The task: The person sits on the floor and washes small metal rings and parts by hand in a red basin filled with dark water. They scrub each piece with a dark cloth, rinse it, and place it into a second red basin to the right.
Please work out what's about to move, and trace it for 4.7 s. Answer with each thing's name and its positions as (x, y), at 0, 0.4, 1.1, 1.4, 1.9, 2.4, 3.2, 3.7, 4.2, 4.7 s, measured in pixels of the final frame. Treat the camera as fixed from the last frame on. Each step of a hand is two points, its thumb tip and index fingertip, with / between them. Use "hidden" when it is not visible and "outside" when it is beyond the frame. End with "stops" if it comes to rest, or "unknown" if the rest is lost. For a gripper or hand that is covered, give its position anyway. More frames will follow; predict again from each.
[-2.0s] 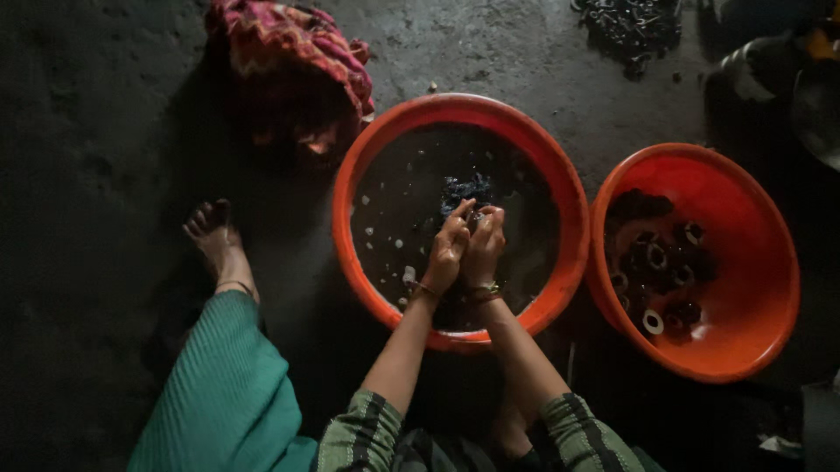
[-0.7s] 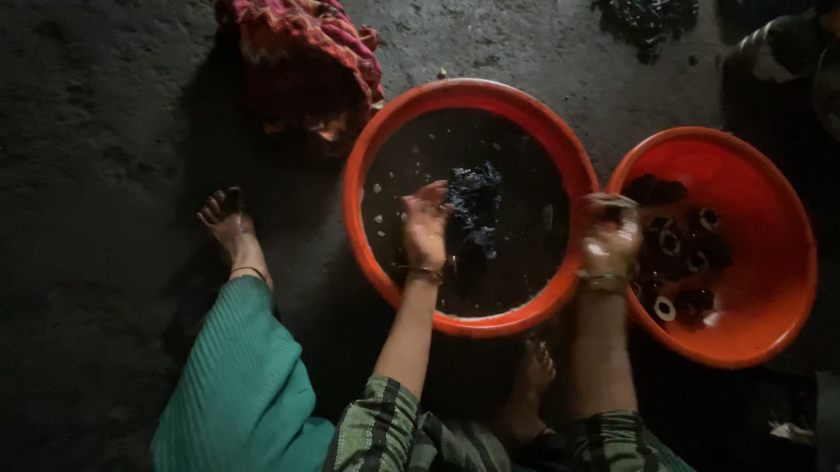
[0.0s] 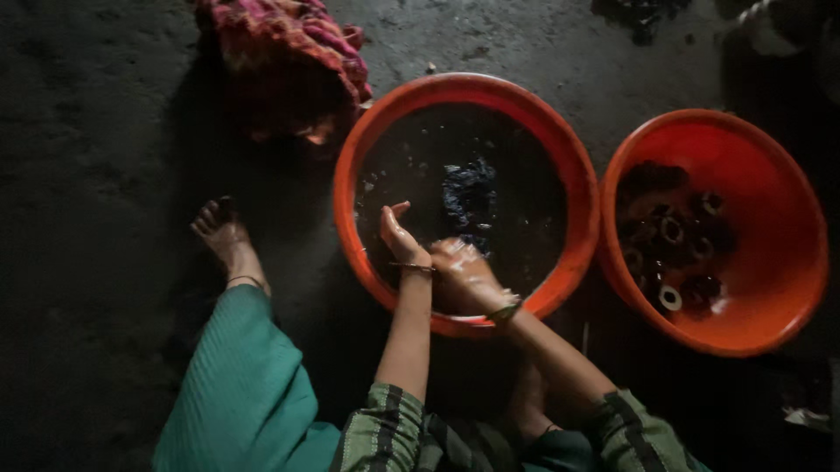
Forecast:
dark blue scrubbing cloth: (469, 201) (469, 201) (456, 195) (445, 187) (438, 226) (460, 223) (450, 219) (443, 216) (459, 217) (473, 218)
brown metal part with pale ring end: hidden hidden (412, 210) (433, 210) (434, 231) (438, 222) (444, 219) (440, 222) (449, 219) (440, 211)
left hand: (384, 208)/(403, 204) (371, 211)/(404, 190) (396, 203)/(420, 196) (415, 203)/(425, 198) (432, 206)/(436, 215) (440, 201)/(441, 215) (430, 200)/(436, 198) (431, 206)/(444, 212) (441, 205)/(446, 214) (414, 194)/(434, 204)
right hand: (434, 270)/(427, 262) (441, 265)/(438, 240) (465, 200)/(479, 174) (453, 196)/(458, 178) (445, 246)/(439, 238) (478, 215)/(466, 215) (467, 230)/(483, 200) (457, 229)/(453, 225) (472, 209)/(468, 209) (471, 227)/(475, 205)

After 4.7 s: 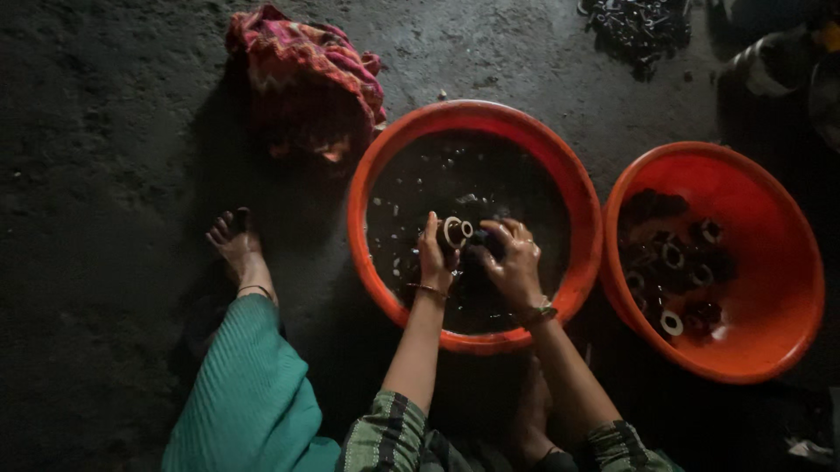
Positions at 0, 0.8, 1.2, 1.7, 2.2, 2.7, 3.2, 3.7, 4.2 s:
left hand: (428, 216)/(448, 226) (454, 218)/(469, 226) (450, 216)/(465, 220) (459, 220)/(458, 218) (447, 223)/(451, 217) (421, 215)/(435, 210) (425, 216)/(448, 218) (430, 218)/(444, 220) (438, 218)/(438, 216)
right hand: (484, 249)/(487, 228) (489, 251)/(486, 242) (481, 263)/(477, 242) (468, 277)/(464, 250) (461, 277)/(464, 238) (523, 240)/(503, 232) (538, 245)/(530, 242) (473, 226)/(464, 225) (454, 266)/(452, 244)

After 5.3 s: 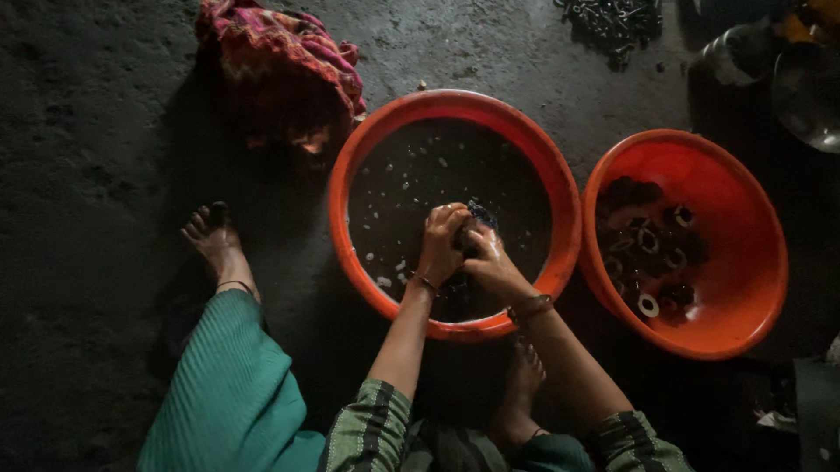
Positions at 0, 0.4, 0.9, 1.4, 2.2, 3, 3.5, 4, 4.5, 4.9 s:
dark blue scrubbing cloth: (480, 216) (480, 216) (480, 216) (467, 226) (471, 218) (469, 240) stops
brown metal part with pale ring end: (463, 236) (470, 237) (447, 219) (441, 240) (453, 242) (577, 206) hidden hidden hidden hidden
green metal part with pale ring end: hidden hidden hidden hidden hidden hidden hidden hidden (497, 192) (434, 229)
left hand: (469, 236)/(470, 214) (461, 248)/(475, 226) (462, 229)/(450, 209) (432, 217)/(439, 231) (440, 218)/(446, 225) (424, 214)/(437, 213) (408, 221)/(413, 218) (411, 221)/(419, 220) (420, 213)/(428, 210) (416, 206)/(431, 203)
right hand: (469, 261)/(461, 231) (491, 240)/(488, 207) (495, 239)/(492, 218) (470, 236)/(463, 223) (481, 215)/(471, 225) (559, 209)/(576, 202) (633, 257)/(649, 246) (491, 173)/(501, 137) (500, 193)/(496, 170) (462, 210)/(471, 189)

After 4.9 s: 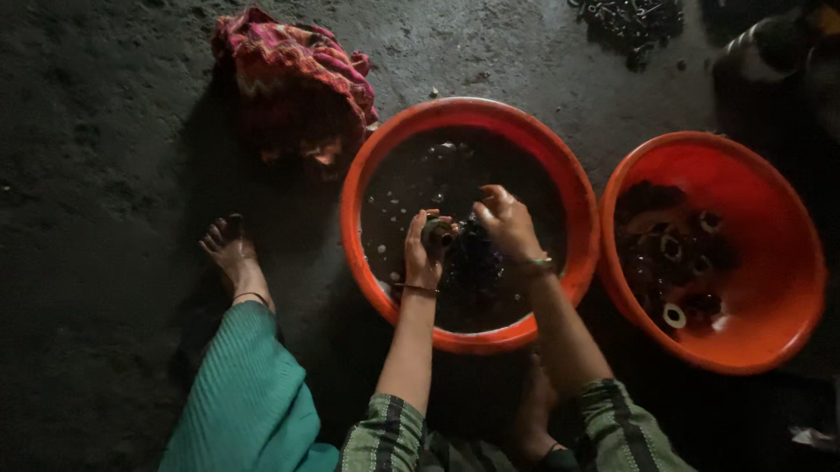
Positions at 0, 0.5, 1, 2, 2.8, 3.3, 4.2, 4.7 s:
dark blue scrubbing cloth: (474, 253) (448, 236) (456, 233) hidden (513, 175) (506, 194) (493, 225) (464, 226)
left hand: (419, 213)/(434, 209) (424, 219)/(435, 230) (431, 220)/(438, 236) (400, 227)/(429, 224) (420, 220)/(430, 216) (395, 222)/(422, 219) (437, 235)/(441, 244) (434, 226)/(438, 236)
right hand: (466, 216)/(474, 195) (450, 247)/(452, 233) (454, 230)/(457, 231) (511, 273)/(502, 245) (547, 146)/(538, 136) (449, 187)/(454, 161) (450, 243)/(448, 232) (477, 218)/(467, 226)

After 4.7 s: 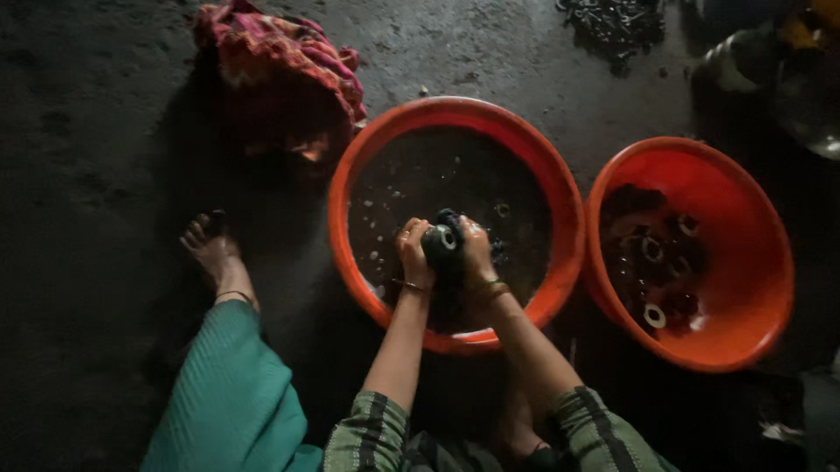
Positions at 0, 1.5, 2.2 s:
dark blue scrubbing cloth: (453, 226) (440, 239) (451, 235)
left hand: (423, 225)/(426, 236) (438, 219)/(447, 228) (416, 227)/(426, 230)
right hand: (465, 217)/(455, 226) (436, 253)/(438, 233) (462, 223)/(451, 228)

